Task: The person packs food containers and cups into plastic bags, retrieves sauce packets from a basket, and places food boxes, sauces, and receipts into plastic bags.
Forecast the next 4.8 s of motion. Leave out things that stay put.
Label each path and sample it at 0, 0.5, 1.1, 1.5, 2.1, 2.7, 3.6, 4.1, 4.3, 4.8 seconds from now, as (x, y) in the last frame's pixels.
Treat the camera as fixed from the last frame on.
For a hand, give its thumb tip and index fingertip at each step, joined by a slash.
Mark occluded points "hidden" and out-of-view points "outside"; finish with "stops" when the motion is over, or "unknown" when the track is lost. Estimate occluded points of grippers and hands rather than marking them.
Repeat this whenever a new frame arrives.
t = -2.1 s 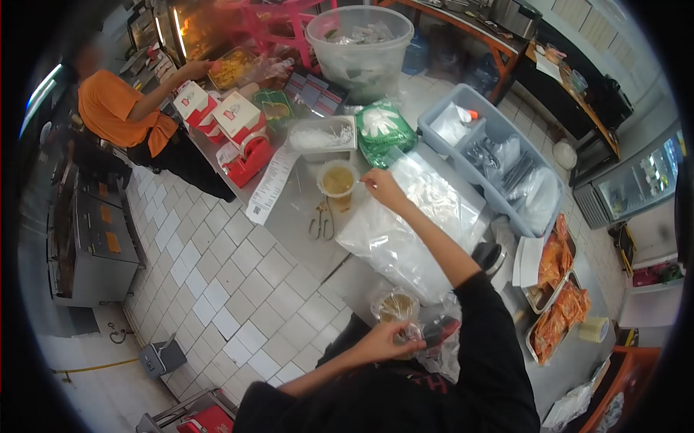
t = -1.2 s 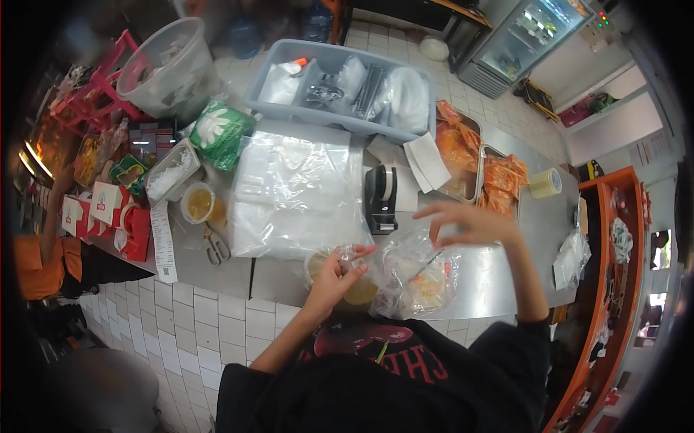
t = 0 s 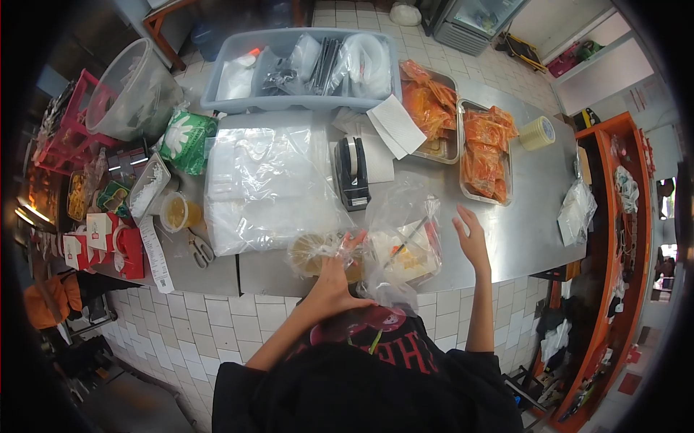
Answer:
clear plastic bag with drink cups: (320, 257) (318, 240) (340, 235) (335, 242) (307, 268) (294, 265) (293, 272) stops
clear plastic bag with red and white food box: (403, 249) (390, 248) (403, 254) (400, 275) (387, 272) (396, 245) (402, 225) (378, 225) (386, 234) (393, 259)
left hand: (372, 300)/(354, 241) (378, 254)/(364, 227) (390, 262)/(386, 240) (383, 293)/(365, 247) (302, 270)/(305, 259) (272, 283)/(265, 265) (368, 261)/(371, 220) (397, 271)/(378, 241) (370, 245)/(369, 235) (412, 277)/(396, 248)
right hand: (455, 220)/(459, 206) (408, 242)/(406, 230) (389, 264)/(388, 208) (376, 285)/(360, 265) (394, 294)/(379, 276) (429, 232)/(420, 239) (414, 290)/(407, 285) (431, 266)/(426, 254) (411, 266)/(401, 249) (403, 273)/(399, 252)

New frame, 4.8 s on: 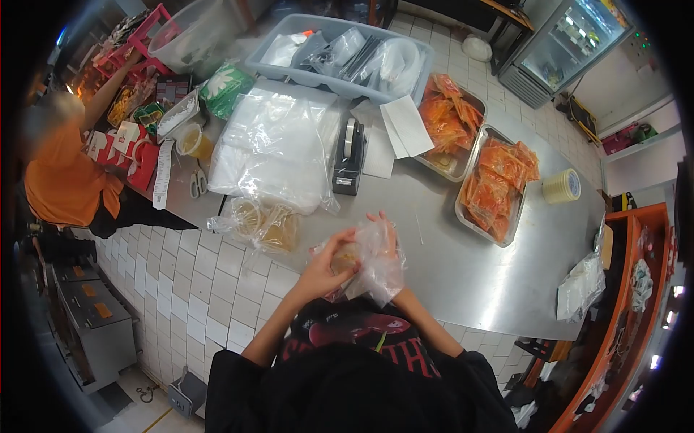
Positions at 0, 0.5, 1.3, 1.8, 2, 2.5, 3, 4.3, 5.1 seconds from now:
white twist tie: (420, 229) (424, 241) (393, 268) hidden hidden hidden hidden hidden hidden
left hand: (357, 266)/(351, 229) (354, 273)/(360, 260) (357, 263)/(366, 253) (354, 259)/(348, 248) (355, 257)/(353, 245) (364, 267)/(361, 257) (364, 275)/(366, 263) (228, 253)/(209, 239) (230, 244)/(218, 236)
right hand: (350, 259)/(354, 236) (423, 244)/(427, 240) (388, 275)/(385, 265) (358, 274)/(371, 265) (364, 272)/(373, 266) (375, 261)/(375, 261) (375, 271)/(373, 265) (247, 235)/(253, 227) (260, 240)/(260, 231)

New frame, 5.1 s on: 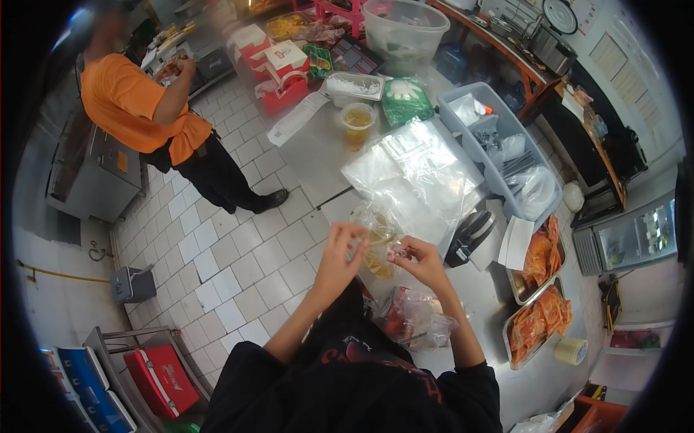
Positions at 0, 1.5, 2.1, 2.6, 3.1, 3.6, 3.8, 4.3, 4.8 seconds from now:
clear plastic bag with drink cups: (377, 244) (381, 273) (375, 276) (275, 283) (256, 343) (262, 316) (269, 278) (394, 264) (409, 268)
white twist tie: hidden hidden hidden hidden (327, 100) (349, 160) hidden hidden hidden
left hand: (371, 247)/(366, 232) (390, 242)/(386, 234) (381, 277)/(382, 250) (263, 293)/(257, 275) (246, 339)/(243, 340) (243, 310)/(242, 316) (237, 287)/(239, 289) (392, 276)/(395, 259) (445, 305)/(449, 288)
right hand: (391, 259)/(394, 251) (396, 273)/(390, 265) (388, 271)/(388, 258) (320, 139)/(320, 137) (323, 109)/(325, 106) (342, 159)/(341, 154) (424, 198)/(416, 195) (455, 349)/(468, 317) (464, 328)/(465, 324)

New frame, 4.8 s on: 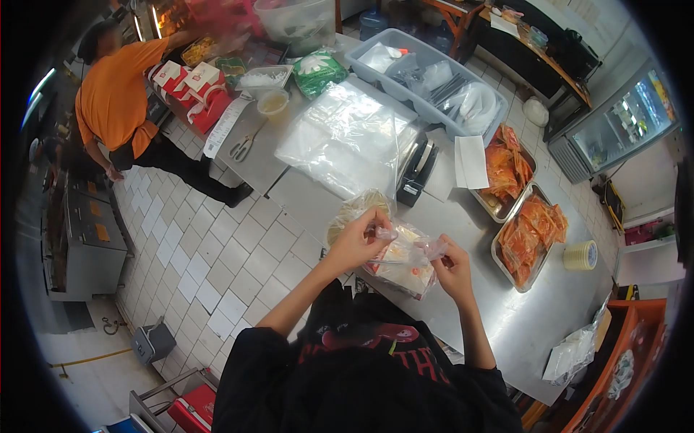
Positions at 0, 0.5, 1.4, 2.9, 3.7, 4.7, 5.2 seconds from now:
clear plastic bag with drink cups: (358, 219) (360, 220) (361, 227) (366, 221) (370, 217) (381, 213) (386, 217)
white twist tie: hidden hidden (426, 203) (422, 272) (387, 269) (400, 236) (400, 236)
left hand: (394, 239)/(392, 221) (405, 254)/(403, 225) (405, 254)/(412, 221) (406, 234)/(407, 216) (373, 246)/(391, 235) (396, 258)/(409, 240) (400, 247)/(413, 231)
right hand: (426, 258)/(425, 253) (414, 254)/(420, 250) (459, 237)/(444, 216) (423, 276)/(420, 282) (404, 260)/(403, 263) (396, 242)/(393, 237) (397, 247)/(392, 244)

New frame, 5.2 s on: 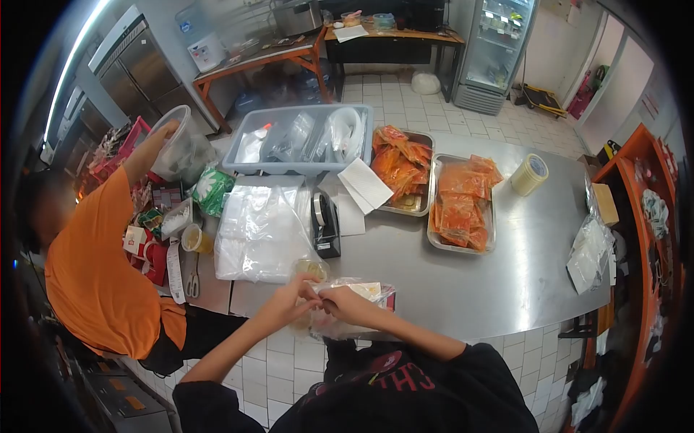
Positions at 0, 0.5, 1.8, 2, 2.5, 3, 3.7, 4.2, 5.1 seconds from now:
clear plastic bag with drink cups: (308, 284) (307, 280) (301, 289) (303, 299) stops
long printed receipt: (175, 271) (175, 271) (175, 271) (175, 271) (175, 269) (175, 270) (357, 292) (396, 330) (385, 323)
black tape dispenser: (325, 224) (325, 224) (325, 224) (325, 224) (319, 200) (324, 202) stops
left hand: (318, 305)/(320, 288) (314, 309)/(315, 282) (311, 312)/(309, 300) (260, 293)/(252, 279) (182, 284)/(172, 286) (181, 285)/(179, 290) (337, 265)/(335, 259) (356, 307)/(358, 300) (355, 325)/(367, 304)
right hand: (325, 304)/(320, 303) (326, 302)/(322, 301) (334, 304)/(334, 310) (340, 282)/(340, 280) (323, 217)/(325, 199) (358, 227)/(363, 227) (405, 317)/(412, 273) (434, 339)/(435, 304) (361, 293)/(379, 284)

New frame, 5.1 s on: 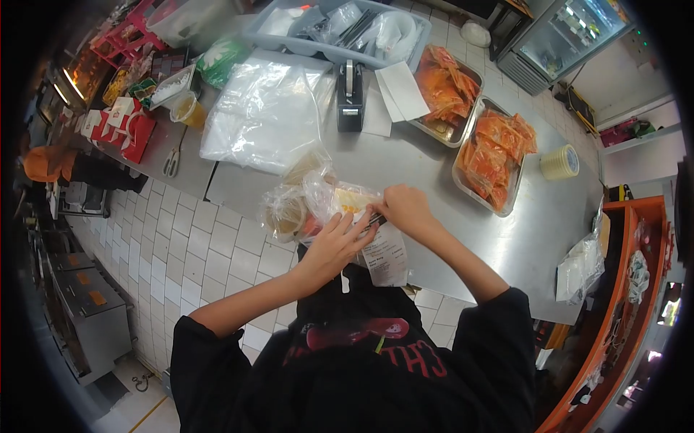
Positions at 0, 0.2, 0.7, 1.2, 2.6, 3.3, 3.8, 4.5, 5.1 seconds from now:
clear plastic bag with drink cups: (293, 199) (293, 199) (293, 199) (293, 199) hidden (547, 432) (563, 429) (561, 421) (565, 429)
clear plastic bag with red and white food box: (345, 211) (345, 211) (345, 211) (345, 211) hidden outside (568, 431) (573, 418) (572, 424)
long printed receipt: (385, 251) (383, 245) (375, 232) (386, 228) hidden outside (573, 426) (578, 415) (578, 421)
black tape dispenser: (349, 96) (349, 96) (352, 91) (359, 85) hidden hidden hidden hidden hidden
left hand: (352, 244)/(375, 223) (355, 247)/(373, 221) (341, 119)/(352, 125) (378, 133)/(377, 135) (529, 365)/(540, 350) (557, 432)/(555, 431) (569, 432)/(568, 429) (569, 420)/(573, 415) outside
right hand: (369, 208)/(391, 204) (401, 218)/(425, 219) (352, 120)/(365, 117) (381, 214)/(402, 214) (499, 396)/(501, 394) outside outside outside outside

